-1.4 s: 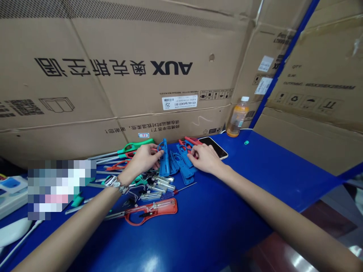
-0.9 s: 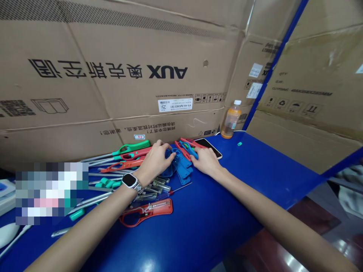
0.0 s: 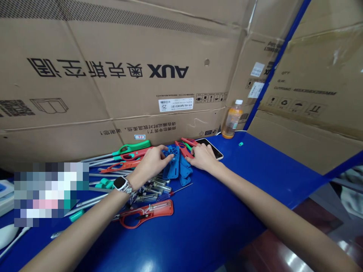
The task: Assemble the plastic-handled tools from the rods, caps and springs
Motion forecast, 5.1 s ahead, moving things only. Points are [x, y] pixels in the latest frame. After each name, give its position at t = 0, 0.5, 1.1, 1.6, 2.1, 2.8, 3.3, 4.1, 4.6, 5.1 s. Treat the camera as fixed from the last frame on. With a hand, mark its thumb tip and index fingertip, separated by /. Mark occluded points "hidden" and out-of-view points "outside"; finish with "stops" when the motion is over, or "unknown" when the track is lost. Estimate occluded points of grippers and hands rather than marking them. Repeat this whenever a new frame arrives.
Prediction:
blue handle shell: [175, 159] [176, 167] hidden hidden hidden hidden hidden hidden hidden hidden
red handle shell: [184, 150] [180, 144] [167, 152] [167, 160] [169, 166] hidden hidden hidden hidden hidden
red handle shell: hidden [185, 147] [174, 156] [177, 154] [185, 163] [185, 163] hidden hidden hidden hidden
red handle shell: [192, 142] [192, 142] [192, 142] [192, 142] [193, 143] [166, 154] [161, 162] [177, 156] [169, 157] [156, 174]
left hand: [174, 155]/[170, 152] [176, 150]/[175, 156] [173, 155]/[174, 157] [170, 158]/[167, 158] [177, 153]/[176, 154] [169, 151]/[168, 153] [166, 155]/[163, 160] [167, 156]/[162, 149] [171, 162]/[176, 159] [159, 168]/[160, 169]
right hand: [187, 157]/[193, 158] [188, 153]/[190, 151] [173, 163]/[171, 160] [183, 156]/[178, 157] [197, 148]/[197, 142] [170, 157]/[172, 152] [169, 165]/[168, 156] [184, 154]/[183, 150] [178, 164]/[174, 150] [167, 171]/[163, 158]

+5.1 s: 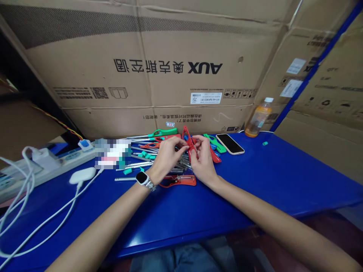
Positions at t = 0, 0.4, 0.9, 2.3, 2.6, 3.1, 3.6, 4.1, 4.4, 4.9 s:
red handle shell: [190, 145] [187, 149] [189, 147] [185, 151] [185, 149] [187, 151] [189, 147] [188, 148] [186, 151] [185, 154]
left hand: [188, 147]/[189, 147] [185, 154]/[185, 155] [187, 153]/[187, 149] [184, 156]/[183, 157] [183, 154]/[182, 154] [184, 155]/[184, 156] [183, 152]/[186, 154] [186, 151]/[187, 154] [184, 154]/[184, 157] [183, 157]/[182, 159]
right hand: [194, 150]/[192, 138] [193, 154]/[191, 143] [195, 153]/[192, 144] [194, 156]/[189, 147] [194, 156]/[190, 146] [194, 157]/[187, 149] [196, 152]/[191, 146] [194, 156]/[187, 148] [193, 159]/[184, 151] [192, 160]/[183, 153]

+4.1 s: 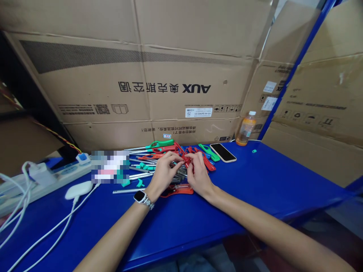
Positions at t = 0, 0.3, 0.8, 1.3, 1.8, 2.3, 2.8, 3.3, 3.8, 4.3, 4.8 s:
left hand: [183, 161]/[184, 163] [181, 164]/[181, 166] [180, 166]/[180, 168] [176, 163]/[175, 163] [183, 159]/[182, 163] [183, 159]/[182, 164] [180, 162]/[174, 155] [178, 164]/[177, 165] [180, 166]/[179, 166] [176, 165]/[177, 166] [180, 165]/[179, 164]
right hand: [191, 165]/[184, 158] [190, 168]/[181, 161] [189, 169]/[180, 163] [190, 166]/[183, 160] [189, 167]/[184, 161] [189, 167]/[183, 162] [190, 168]/[181, 161] [189, 173]/[176, 166] [189, 172]/[178, 166] stops

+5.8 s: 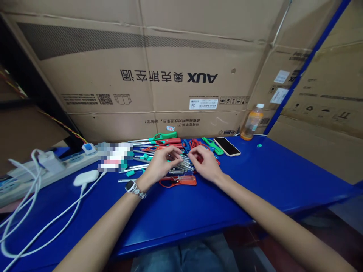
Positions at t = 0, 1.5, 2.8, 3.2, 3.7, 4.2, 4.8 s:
left hand: [184, 159]/[182, 155] [172, 183]/[178, 183] [171, 179]/[176, 181] [171, 178]/[176, 179] [172, 180]/[175, 181] [171, 180]/[175, 184] [172, 183]/[176, 188]
right hand: [190, 154]/[190, 156] [183, 177]/[180, 179] [183, 179]/[180, 180] [182, 179]/[180, 180] [181, 181]/[179, 181] [183, 182]/[179, 183] [182, 185]/[182, 190]

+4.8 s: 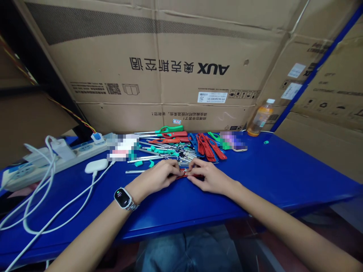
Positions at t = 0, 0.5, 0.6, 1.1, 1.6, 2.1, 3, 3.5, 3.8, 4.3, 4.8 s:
orange handle cover shell: [171, 140] [171, 140] [171, 140] [171, 140] [171, 140] [171, 140] [164, 141] [162, 134] [183, 154] [184, 144] [182, 149]
left hand: [179, 175]/[183, 180] [178, 172]/[178, 177] [179, 173]/[178, 178] [184, 179]/[184, 176] [185, 177]/[185, 176] [173, 155]/[172, 159] [160, 149]/[162, 151] [151, 138]/[153, 133] [166, 155]/[171, 150] [162, 152]/[164, 150] [150, 163]/[152, 164]
right hand: [190, 177]/[189, 182] [190, 177]/[188, 181] [190, 177]/[188, 180] [190, 177]/[187, 179] [191, 174]/[187, 176] [193, 160]/[191, 163] [169, 142]/[167, 139] [176, 137]/[168, 134] [188, 158]/[184, 152] [190, 149]/[188, 148] [182, 153]/[181, 152]

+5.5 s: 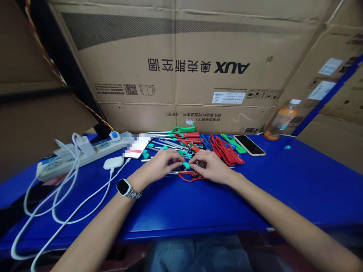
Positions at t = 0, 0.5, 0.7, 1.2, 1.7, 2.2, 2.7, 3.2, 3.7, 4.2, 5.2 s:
orange handle shell with gas tank: [193, 175] [193, 176] [193, 177] [194, 178] [193, 178] [192, 177] [193, 178] [203, 175] [201, 175] [201, 175] [197, 177]
orange handle cover shell: [196, 150] [196, 150] [196, 150] [196, 150] [196, 150] [196, 150] [196, 150] [199, 149] [193, 143] [197, 164] [196, 174]
green plastic trigger: [186, 165] [186, 174] [188, 174] [191, 175] [193, 174] [194, 174] [195, 175] [194, 174] stops
left hand: [183, 163]/[185, 165] [183, 171]/[185, 173] [184, 170]/[185, 173] [186, 171]/[188, 174] [187, 172]/[188, 174] [186, 178]/[186, 181] [185, 178]/[187, 181] [187, 175]/[189, 174] [183, 159]/[183, 159] [183, 167]/[187, 160] [180, 175]/[179, 174]
right hand: [191, 166]/[189, 168] [198, 173]/[195, 175] [198, 172]/[196, 175] [198, 172]/[197, 175] [190, 176]/[192, 175] [193, 175]/[192, 175] [193, 175]/[194, 176] [198, 154]/[196, 154] [197, 146]/[197, 150] [201, 164]/[196, 160] [199, 180]/[195, 173]

